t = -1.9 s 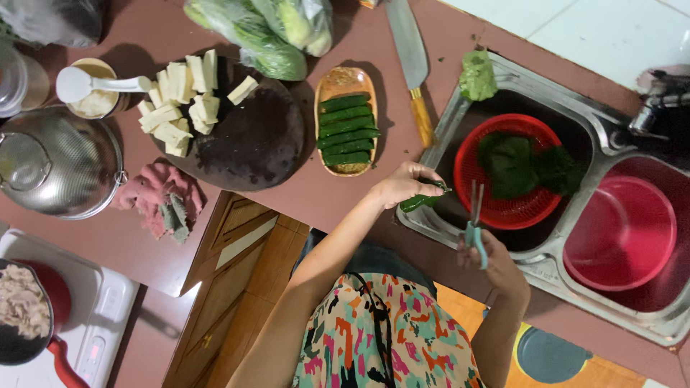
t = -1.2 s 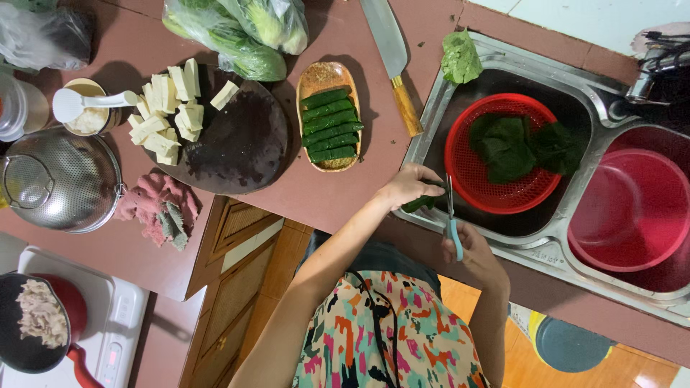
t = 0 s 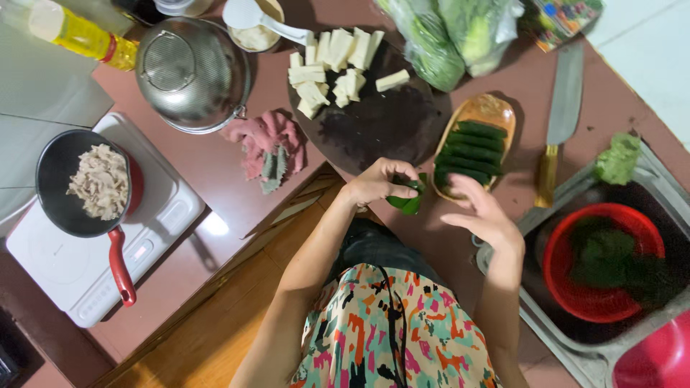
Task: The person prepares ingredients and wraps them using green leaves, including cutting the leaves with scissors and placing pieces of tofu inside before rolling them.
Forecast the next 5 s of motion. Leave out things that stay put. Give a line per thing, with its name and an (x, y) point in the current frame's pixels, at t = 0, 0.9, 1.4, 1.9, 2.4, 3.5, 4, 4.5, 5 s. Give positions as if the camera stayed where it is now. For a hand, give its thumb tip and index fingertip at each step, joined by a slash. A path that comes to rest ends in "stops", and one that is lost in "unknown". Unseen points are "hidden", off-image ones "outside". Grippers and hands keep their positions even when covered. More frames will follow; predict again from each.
heart-shaped green leaf wrapper: (408, 195) (391, 127) (378, 136) (386, 137) stops
white tofu stick: (392, 80) (392, 80) (392, 80) (394, 83) (389, 125) (377, 152) stops
left hand: (414, 194)/(417, 185) (369, 135)/(367, 125) (357, 174)/(360, 162) (365, 144)/(359, 134) (364, 145)/(350, 130) (368, 174)/(369, 161) stops
right hand: (448, 217)/(452, 186) (401, 137)/(406, 128) (406, 157)/(404, 145) (410, 93)/(401, 83) (398, 133)/(399, 124) (405, 165)/(411, 163) (407, 155)/(412, 149) stops

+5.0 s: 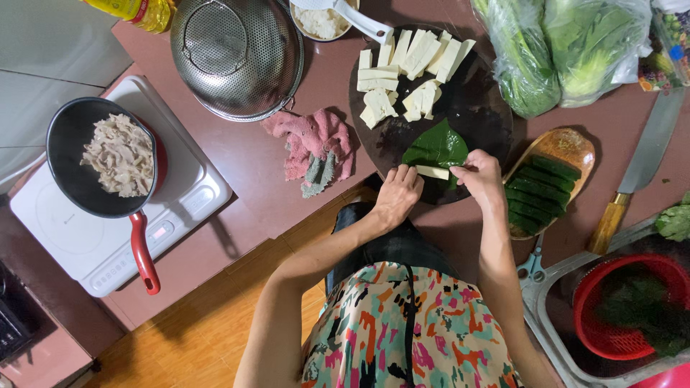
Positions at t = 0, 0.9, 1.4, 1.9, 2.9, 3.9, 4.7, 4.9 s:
left hand: (411, 190)/(415, 176) (412, 189)/(415, 177) (412, 190)/(415, 176) (414, 190)/(419, 178) (410, 181)/(423, 170) (423, 190)/(435, 172) stops
right hand: (452, 167)/(458, 166) (454, 167)/(463, 168) (467, 174)/(476, 168) (450, 191)/(454, 187) (441, 195)/(449, 189) (451, 183)/(451, 181) (448, 186)/(452, 171) (445, 194)/(459, 177)

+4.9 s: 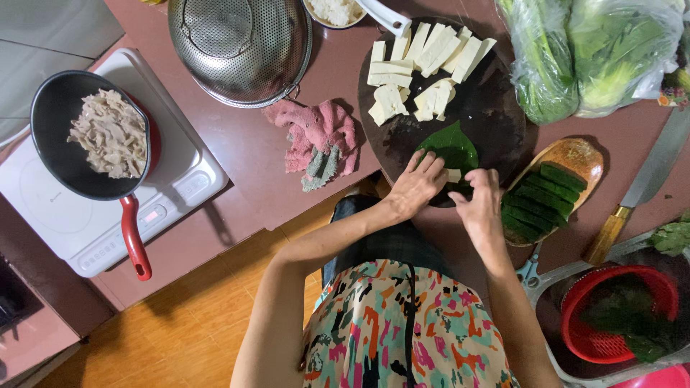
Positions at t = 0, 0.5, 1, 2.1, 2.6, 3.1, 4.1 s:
left hand: (430, 187)/(443, 173) (429, 181)/(446, 171) (424, 176)/(448, 159) (432, 177)/(449, 157) (430, 169)/(445, 159) (435, 163)/(438, 152) (428, 173)/(447, 153)
right hand: (452, 195)/(467, 178) (439, 200)/(458, 177) (460, 177)/(460, 168) (455, 187)/(464, 168) (459, 175)/(463, 163) (457, 172)/(465, 161) (459, 172)/(466, 154)

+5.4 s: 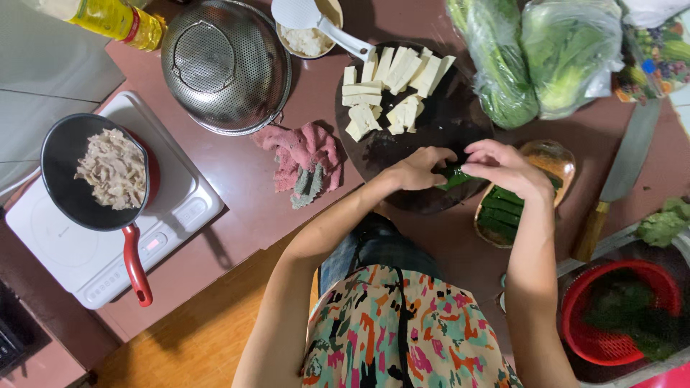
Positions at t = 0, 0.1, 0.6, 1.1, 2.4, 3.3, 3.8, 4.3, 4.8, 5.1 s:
heart-shaped green leaf wrapper: (454, 177) (460, 188) (509, 221) (550, 241) (535, 154) (569, 174) (575, 195) stops
large glossy green leaf: hidden hidden hidden hidden hidden (600, 297) (651, 353) (634, 360) outside outside
left hand: (442, 179)/(453, 157) (450, 188)/(464, 160) (494, 213)/(502, 205) (530, 238)/(537, 229) (520, 141)/(531, 140) (519, 171)/(525, 165) (568, 270)/(568, 263) (605, 321)/(608, 316) (689, 376)/(687, 335) outside/(689, 385)
right hand: (466, 171)/(463, 158) (473, 180)/(469, 161) (518, 225)/(518, 201) (552, 228)/(550, 224) (592, 324)/(589, 311) (603, 306)/(605, 312) (680, 380)/(688, 380) (662, 387)/outside outside outside

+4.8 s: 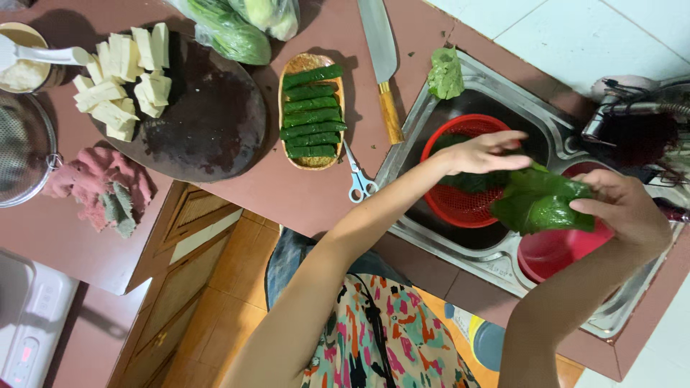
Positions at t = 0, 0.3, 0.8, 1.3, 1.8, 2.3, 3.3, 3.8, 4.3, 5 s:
light blue scissors: (357, 176) (357, 176) (357, 176) (357, 176) (357, 176) (357, 176) (357, 176) (357, 176) (357, 176) (370, 186)
large glossy green leaf: (544, 203) (539, 195) (593, 211) (542, 216) (465, 174) (435, 167) (430, 163) (441, 161) (397, 172) (354, 184)
dark green leaf: (526, 183) (510, 177) (467, 181) (458, 151) stops
left hand: (522, 160)/(515, 133) (522, 167)/(524, 167) (484, 156)/(482, 152) (531, 204)/(544, 190) (475, 170)/(480, 165) (419, 161)/(419, 138) (401, 163)/(399, 153) (451, 176)/(447, 150) (393, 162)/(393, 155) (360, 169)/(363, 164)
right hand: (574, 204)/(570, 194) (572, 200)/(570, 192) (633, 212)/(639, 203) (568, 210)/(558, 198) (494, 189)/(461, 160) (469, 172)/(471, 158) (473, 163)/(473, 143) (455, 156)/(455, 133) (416, 168)/(416, 159) (383, 188)/(387, 184)

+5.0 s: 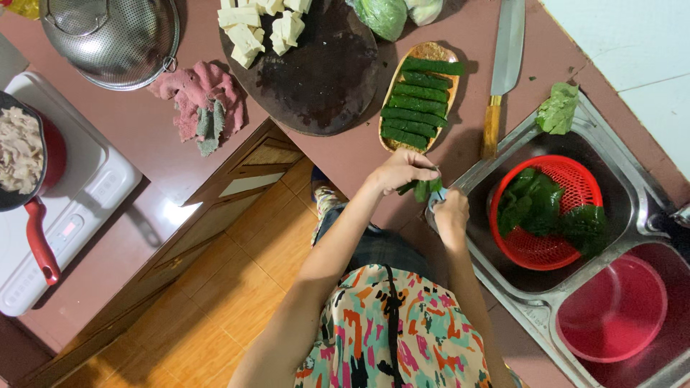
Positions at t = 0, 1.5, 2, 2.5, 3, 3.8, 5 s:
light blue scissors: (437, 195) (496, 231) (462, 169) hidden hidden hidden hidden
large glossy green leaf: (422, 188) (441, 216) (423, 183) (394, 156) (396, 129) (370, 105) (364, 165)
left hand: (435, 175)/(438, 172) (461, 210)/(461, 206) (431, 170)/(437, 163) (402, 142)/(403, 133) (386, 127)/(373, 108) (335, 106)/(336, 81) (322, 155)/(348, 142)
right hand: (438, 202)/(443, 200) (470, 244)/(485, 251) (455, 190)/(470, 183) (416, 162)/(414, 152) (402, 127)/(403, 122) (399, 99)/(398, 94) (397, 146)/(389, 143)

